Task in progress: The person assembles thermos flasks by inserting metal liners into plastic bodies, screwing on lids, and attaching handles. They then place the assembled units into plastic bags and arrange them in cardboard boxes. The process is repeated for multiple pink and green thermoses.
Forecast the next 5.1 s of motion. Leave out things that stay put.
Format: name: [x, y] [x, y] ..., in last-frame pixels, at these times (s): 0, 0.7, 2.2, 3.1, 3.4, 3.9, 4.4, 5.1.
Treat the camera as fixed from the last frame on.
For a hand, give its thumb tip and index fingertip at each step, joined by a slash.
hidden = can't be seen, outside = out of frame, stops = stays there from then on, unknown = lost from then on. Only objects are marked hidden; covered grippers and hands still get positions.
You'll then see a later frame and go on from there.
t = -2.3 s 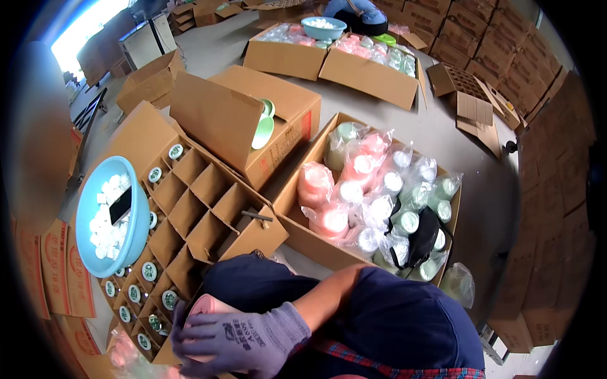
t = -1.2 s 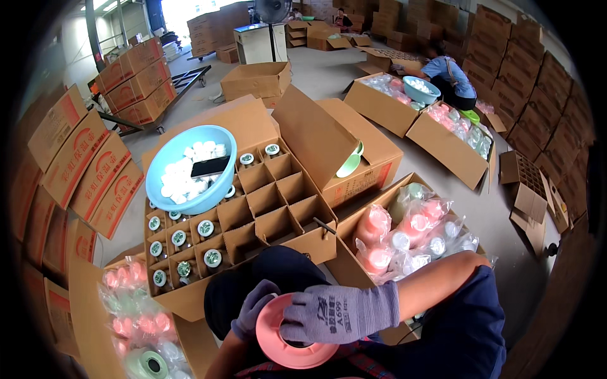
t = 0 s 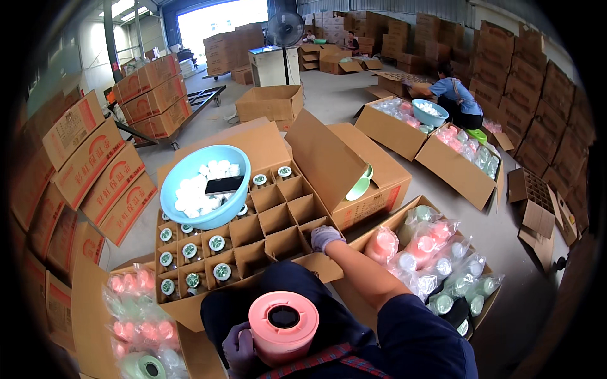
pink thermos flask: [283, 328] [290, 329] [314, 342] [284, 324] [281, 329] [267, 319] stops
small T-shaped hand tool: hidden [360, 243] [328, 320] hidden hidden [334, 242] stops
left hand: [249, 331]/[251, 327] [249, 322]/[258, 321] [302, 360]/[280, 342] [275, 352]/[266, 342] [294, 344]/[267, 330] [156, 366]/[130, 363] [162, 304]/[152, 300] [141, 291]/[139, 288]
right hand: [315, 242]/[316, 239] [366, 245]/[358, 247] [332, 325]/[333, 320] [340, 343]/[319, 275] [266, 284]/[261, 276] [339, 271]/[334, 267] [284, 276]/[281, 269] [281, 278]/[277, 268]

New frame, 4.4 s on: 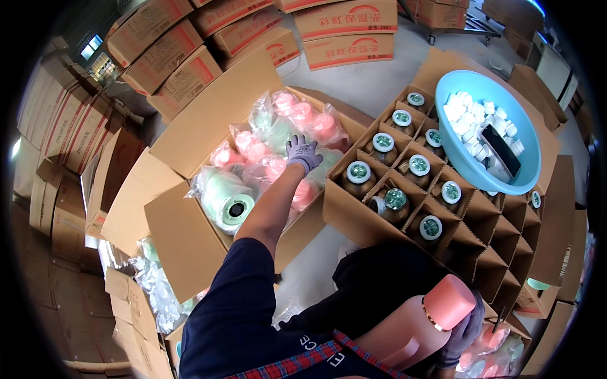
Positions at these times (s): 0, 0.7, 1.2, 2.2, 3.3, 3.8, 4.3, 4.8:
pink thermos flask: [417, 327] [417, 327] [417, 327] [417, 327] [417, 327] [417, 327] [403, 328] [413, 359]
clear plastic bag: [511, 347] [511, 347] [509, 349] [523, 204] [491, 224] [427, 300] [427, 309] [427, 354]
left hand: [321, 158]/[314, 144] [310, 125]/[310, 119] [292, 231]/[295, 221] [512, 209]/[517, 185] [441, 221]/[448, 201] [340, 340]/[355, 334] [361, 329]/[373, 333] [364, 335]/[375, 325]
right hand: [466, 307]/[469, 295] [464, 309]/[473, 298] [502, 355]/[505, 352] [567, 286]/[576, 268] [511, 276]/[511, 271] outside outside outside

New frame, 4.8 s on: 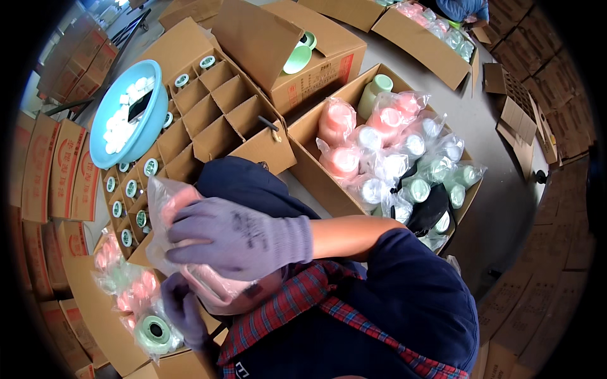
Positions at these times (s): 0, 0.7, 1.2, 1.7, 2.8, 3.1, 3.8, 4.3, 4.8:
pink thermos flask: [223, 256] [216, 245] [380, 117] [374, 113] [358, 108] stops
clear plastic bag: [204, 248] [205, 241] [366, 113] [371, 103] [354, 102] stops
green thermos body with handle: [373, 99] [373, 99] [373, 99] [373, 99] hidden hidden [313, 117] [189, 255] [182, 241]
green thermos base cap with black center: hidden hidden hidden hidden hidden hidden [258, 99] [157, 226] [150, 214]
green thermos cup lid: [381, 84] [381, 84] hidden hidden hidden hidden [374, 138] hidden hidden
left hand: [189, 291]/[184, 281] [236, 292]/[222, 279] [156, 339]/[164, 343] unknown
right hand: [204, 269]/[180, 255] [203, 285]/[192, 285] [409, 98]/[406, 81] [357, 99]/[359, 99] [380, 92]/[389, 87] [380, 92]/[391, 92] [340, 78]/[331, 87] [196, 231]/[184, 190] [174, 184]/[171, 181]

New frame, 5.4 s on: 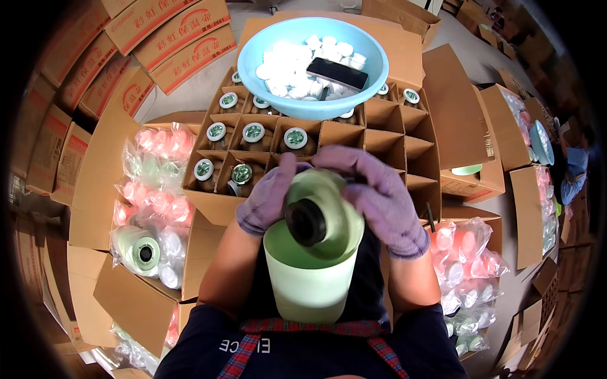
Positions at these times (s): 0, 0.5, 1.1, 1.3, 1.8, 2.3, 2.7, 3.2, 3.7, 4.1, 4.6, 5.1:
green thermos body with handle: [311, 275] [311, 275] [311, 275] [311, 275] [311, 275] [311, 275] [311, 275] [311, 275] [336, 292] [359, 315] [374, 316] [381, 322]
green thermos base cap with black center: [321, 216] [294, 159] [292, 146] [288, 147] [285, 143] [240, 156] stops
silver thermos liner: hidden hidden hidden hidden hidden [286, 184] [287, 161] [336, 144] [393, 250] hidden hidden hidden
green thermos cup lid: hidden hidden hidden hidden hidden hidden hidden hidden hidden [290, 321] [318, 360] [328, 343]
left hand: [297, 162]/[317, 169] [289, 157]/[275, 131] [297, 159]/[284, 133] [294, 160]/[279, 131] [288, 158]/[267, 129] [243, 172]/[214, 150] [307, 189]/[267, 122] [304, 144]/[276, 96] [312, 310]/[294, 248] [288, 312]/[287, 268] [309, 355]/[347, 302] [316, 350]/[345, 314]
right hand: [343, 191]/[323, 155] [307, 162]/[314, 139] [298, 170]/[312, 135] [300, 164]/[314, 135] [291, 150]/[296, 146] [296, 193]/[288, 173] [291, 176]/[284, 124] [382, 190]/[374, 135] [415, 254]/[402, 183] [391, 314]/[395, 287] [391, 308]/[394, 287] [389, 306]/[393, 283]

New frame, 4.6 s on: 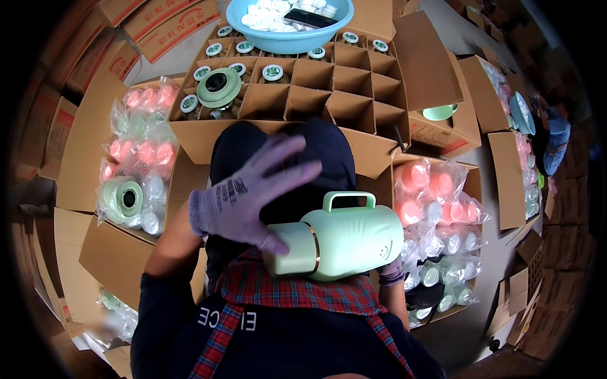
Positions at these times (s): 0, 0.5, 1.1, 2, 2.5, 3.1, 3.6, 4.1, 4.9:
green thermos body with handle: [353, 241] [359, 230] [378, 234] [358, 189] [366, 199] [379, 179] [366, 189] [360, 180] [391, 183]
green thermos cup lid: [290, 250] [300, 228] [264, 213] [255, 165] [252, 144] [285, 226] [285, 226] [285, 226] [288, 219]
white thermos stopper: hidden hidden hidden hidden hidden hidden hidden [307, 142] [334, 153]
left hand: [282, 255]/[316, 179] [290, 253]/[315, 192] [356, 278]/[369, 187] [326, 236]/[310, 142] [256, 168]/[232, 125] [263, 22]/[258, 10] [275, 18]/outside [312, 172]/[303, 132] [287, 232]/[302, 199]
right hand: [370, 232]/[371, 211] [367, 227]/[369, 205] [382, 236]/[386, 213] [429, 213]/[400, 192] [403, 228]/[399, 211] [387, 209]/[395, 198] [384, 205]/[385, 193] [382, 206]/[382, 195] [424, 227]/[416, 211]

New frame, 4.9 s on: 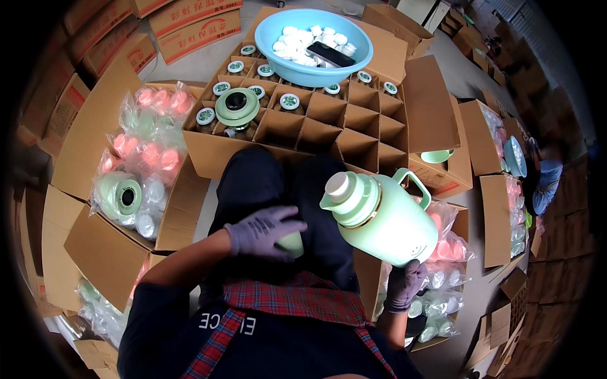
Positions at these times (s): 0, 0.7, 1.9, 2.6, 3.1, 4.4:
green thermos body with handle: [389, 220] [359, 218] [300, 202] [307, 200] [307, 186] [310, 188]
green thermos base cap with black center: [237, 105] [237, 105] [309, 143] [308, 171] [308, 156] [314, 166]
green thermos cup lid: [288, 243] [284, 207] hidden hidden hidden hidden
left hand: [288, 255]/[306, 226] [285, 220]/[289, 179] [295, 161]/[299, 125] [276, 168]/[298, 171] [263, 147]/[276, 139] [290, 159]/[309, 127]
right hand: [416, 261]/[408, 247] [386, 258]/[388, 243] [348, 134]/[335, 113] [351, 180]/[326, 176] [342, 212]/[329, 166] [343, 196]/[339, 149]

